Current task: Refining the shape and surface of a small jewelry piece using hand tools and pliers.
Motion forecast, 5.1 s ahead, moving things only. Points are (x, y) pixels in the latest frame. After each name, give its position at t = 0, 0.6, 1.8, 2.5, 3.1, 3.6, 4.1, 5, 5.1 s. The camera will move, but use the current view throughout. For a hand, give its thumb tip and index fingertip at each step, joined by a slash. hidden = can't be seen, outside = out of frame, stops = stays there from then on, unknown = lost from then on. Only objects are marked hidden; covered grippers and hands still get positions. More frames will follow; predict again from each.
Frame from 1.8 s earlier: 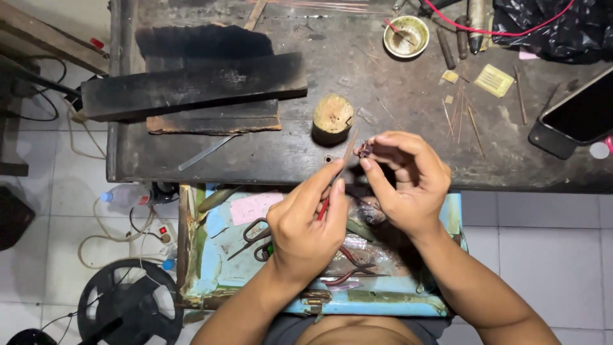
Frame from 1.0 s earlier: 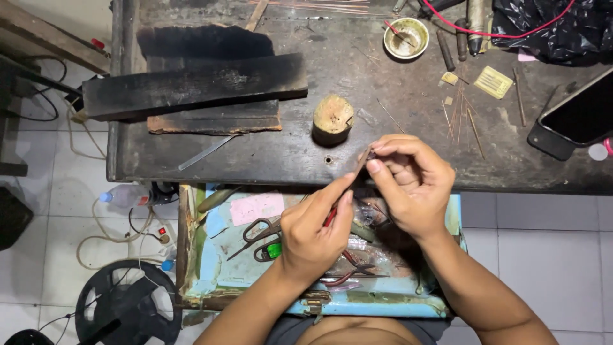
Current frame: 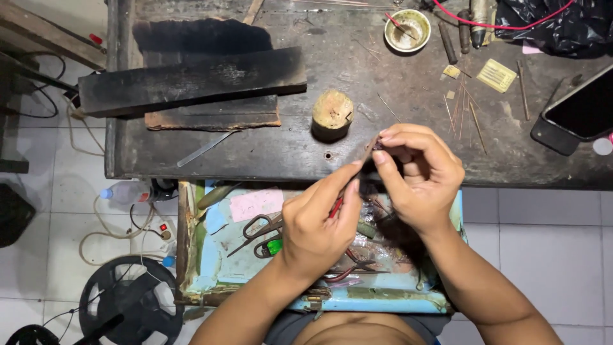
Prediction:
red-handled needle file: (355, 172) (348, 169) (352, 181) (348, 187) (354, 178) (346, 167) (350, 159) (341, 158) (344, 151)
small copper jewelry piece: (376, 146) (363, 154) (370, 155) (373, 153) (374, 151) (372, 150) (365, 157) (361, 124) (361, 125)
left hand: (353, 181)/(364, 164) (348, 172)/(360, 152) (348, 195)/(350, 176) (345, 197)/(346, 180) (353, 185)/(365, 167) (345, 177)/(351, 159) (347, 167)/(353, 151) (335, 171)/(344, 155) (339, 164)/(348, 147)
right hand: (376, 150)/(387, 143) (360, 157)/(368, 153) (371, 162)/(377, 163) (376, 161)/(383, 156) (374, 154)/(379, 156) (374, 154)/(379, 156) (366, 159)/(371, 161) (362, 130)/(368, 126) (359, 131)/(367, 128)

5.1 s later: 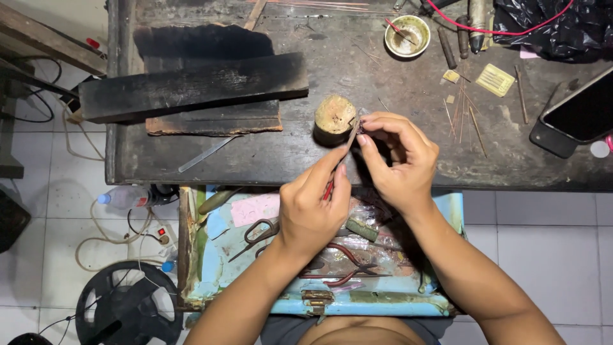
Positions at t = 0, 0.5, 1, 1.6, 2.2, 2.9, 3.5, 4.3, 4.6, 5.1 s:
red-handled needle file: (345, 152) (351, 139) (316, 165) (321, 162) (319, 163) (315, 163) (315, 165) (323, 159) stops
small copper jewelry piece: (361, 127) (359, 130) (377, 140) (378, 151) (547, 78) (366, 122) (360, 122) (368, 120) (368, 118) (372, 123)
left hand: (340, 165)/(349, 149) (347, 149)/(356, 128) (310, 173)/(314, 157) (323, 168)/(322, 150) (318, 170)/(317, 154) (314, 172)/(312, 153) (315, 178)/(311, 156) (319, 181)/(318, 153) (319, 181)/(318, 153) (324, 181)/(320, 152)
right hand: (359, 133)/(367, 129) (359, 135)/(365, 129) (378, 147)/(394, 136) (378, 157)/(398, 143) (545, 82)/(571, 87) (367, 134)/(374, 121) (361, 133)/(370, 120) (366, 129)/(381, 117) (368, 129)/(380, 118) (371, 136)/(382, 120)

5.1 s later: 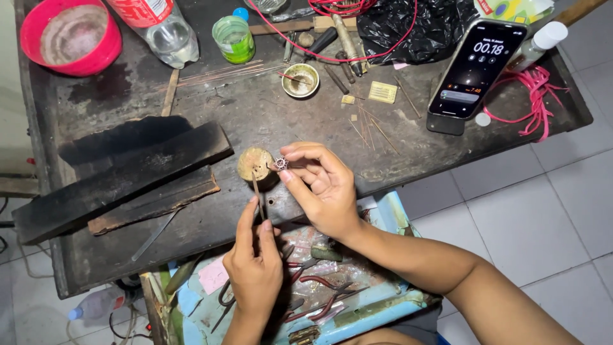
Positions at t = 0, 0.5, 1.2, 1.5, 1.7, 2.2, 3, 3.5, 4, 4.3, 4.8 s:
red-handled needle file: (260, 203) (258, 203) (261, 207) (263, 204) (263, 203) (263, 205) (268, 204) (270, 199) (274, 196) (275, 185) (273, 179)
small copper jewelry piece: (281, 164) (282, 169) (286, 180) (292, 179) (292, 176) (292, 174) (283, 165) stops
left hand: (266, 224)/(254, 200) (267, 227)/(254, 205) (269, 228)/(262, 207) (268, 227)/(262, 206) (267, 226)/(262, 206) (266, 225)/(263, 205) (268, 227)/(267, 206) (268, 226)/(268, 204) (272, 219)/(280, 203) (277, 211)/(281, 193) (272, 204)/(280, 191)
right hand: (284, 175)/(287, 159) (286, 181)/(289, 166) (292, 189)/(294, 174) (298, 184)/(300, 168) (297, 182)/(301, 167) (296, 181)/(300, 165) (289, 168)/(292, 157) (293, 166)/(295, 160) stops

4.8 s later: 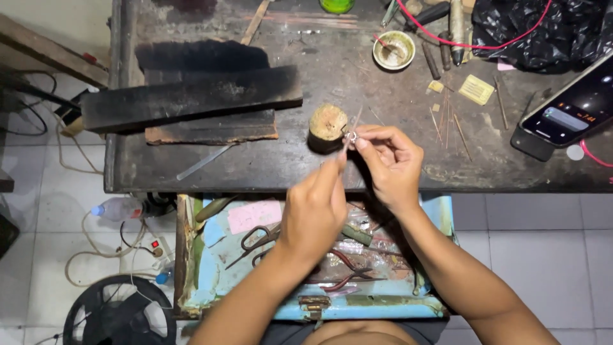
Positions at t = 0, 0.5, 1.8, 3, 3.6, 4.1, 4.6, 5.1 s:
red-handled needle file: (346, 149) (333, 177) (351, 145) (344, 160) (343, 166) (344, 142) (327, 165) (331, 170)
left hand: (336, 173)/(348, 163) (322, 203)/(331, 186) (343, 165)/(353, 155) (342, 180)/(350, 171) (334, 191)/(345, 180) (337, 167)/(348, 157) (324, 191)/(327, 177) (326, 189)/(331, 173)

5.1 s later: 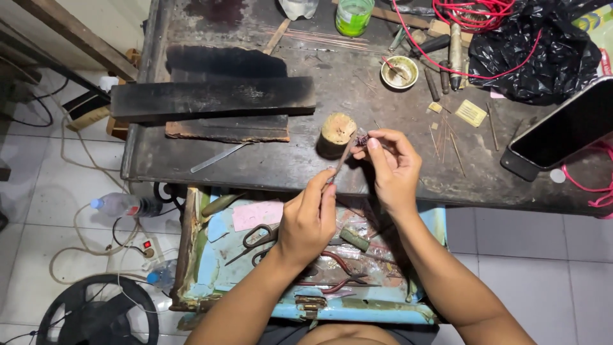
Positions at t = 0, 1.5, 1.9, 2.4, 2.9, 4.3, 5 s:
red-handled needle file: (336, 170) (354, 159) (348, 155) (347, 163) (352, 158) (349, 167) (348, 164)
left hand: (330, 187)/(336, 173) (348, 180)/(356, 166) (337, 178)/(348, 163) (338, 184)/(349, 171) (343, 183)/(354, 169) (340, 192)/(350, 179) (338, 188)/(349, 177)
right hand: (372, 141)/(370, 135) (363, 149)/(371, 145) (359, 152)/(368, 147) (357, 149)/(366, 158) stops

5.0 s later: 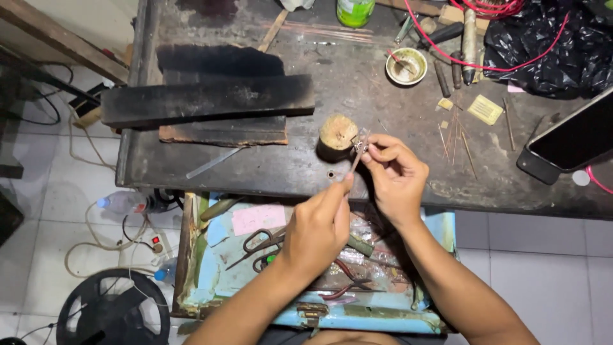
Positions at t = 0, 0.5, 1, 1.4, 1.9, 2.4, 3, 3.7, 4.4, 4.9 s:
red-handled needle file: (351, 171) (358, 147) (355, 167) (348, 170) (340, 185) (353, 178) (353, 174) (350, 178) (349, 178) (354, 152)
left hand: (340, 197)/(352, 185) (348, 169)/(360, 157) (347, 193)/(358, 181) (339, 193)/(348, 176) (333, 209)/(335, 188) (346, 197)/(355, 183) (346, 198)/(357, 187) (343, 201)/(353, 189) (345, 201)/(355, 191) (346, 169)/(357, 156)
right hand: (363, 152)/(372, 163) (361, 151)/(371, 162) (363, 150)/(373, 162) (365, 154)/(385, 132) (371, 152)/(376, 147) (369, 151)/(373, 150) stops

